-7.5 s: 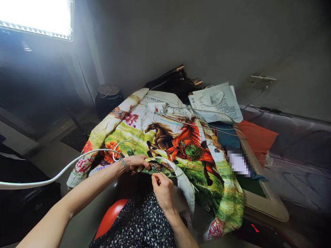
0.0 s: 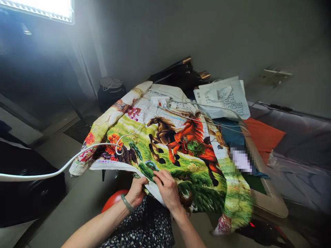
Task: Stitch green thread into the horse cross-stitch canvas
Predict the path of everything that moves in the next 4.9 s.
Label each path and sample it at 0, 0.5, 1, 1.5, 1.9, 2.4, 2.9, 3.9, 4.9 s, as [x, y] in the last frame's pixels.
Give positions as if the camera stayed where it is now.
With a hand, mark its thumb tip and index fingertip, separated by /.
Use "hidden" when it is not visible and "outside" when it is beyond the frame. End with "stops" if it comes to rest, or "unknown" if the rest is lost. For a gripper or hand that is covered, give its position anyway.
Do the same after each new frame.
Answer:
needle with green thread: [154, 174] [172, 176] [193, 179] [155, 177] [155, 177] [155, 176] [155, 175] [155, 175] [152, 168]
left hand: [149, 181]/[146, 176] [152, 174]/[148, 169] [152, 174]/[148, 169] [152, 174]/[148, 173] [152, 174]/[148, 170] [152, 175]/[148, 172] [153, 174]/[149, 174] [153, 175]/[150, 174] [153, 179]/[149, 173]

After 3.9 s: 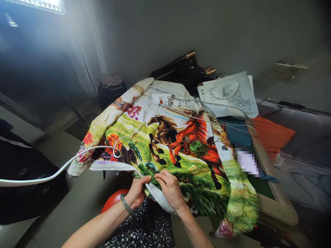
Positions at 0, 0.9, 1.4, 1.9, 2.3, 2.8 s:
needle with green thread: [155, 176] [152, 170] [153, 173] [154, 176] stops
left hand: [152, 177]/[149, 176] [153, 181]/[149, 175] [152, 176]/[148, 169] [151, 176]/[148, 172] [152, 176]/[148, 177] [151, 177]/[148, 176]

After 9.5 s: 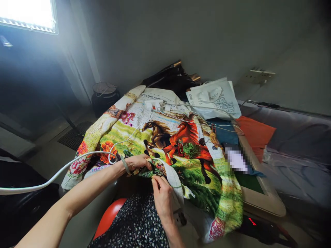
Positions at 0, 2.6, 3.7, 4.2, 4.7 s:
small red thread snips: hidden [190, 122] [160, 180] [158, 178] [206, 148]
right hand: [154, 177]/[149, 178] [185, 126]/[186, 128] [157, 180]/[161, 184] [152, 177]/[157, 182] [211, 151]/[211, 150]

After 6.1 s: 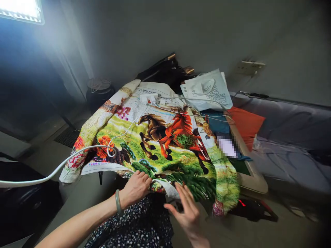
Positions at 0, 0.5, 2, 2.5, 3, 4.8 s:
horse cross-stitch canvas: [156, 143] [157, 142] [157, 142] [158, 141] [156, 135] hidden
left hand: [152, 189]/[148, 185] [145, 179]/[151, 175] [144, 170]/[146, 169] [144, 169]/[144, 171] [145, 159]/[148, 156] unknown
right hand: [173, 198]/[177, 186] [172, 192]/[182, 198] [155, 178]/[157, 184] [171, 185]/[161, 172] [164, 148]/[163, 142] [146, 164]/[143, 163]

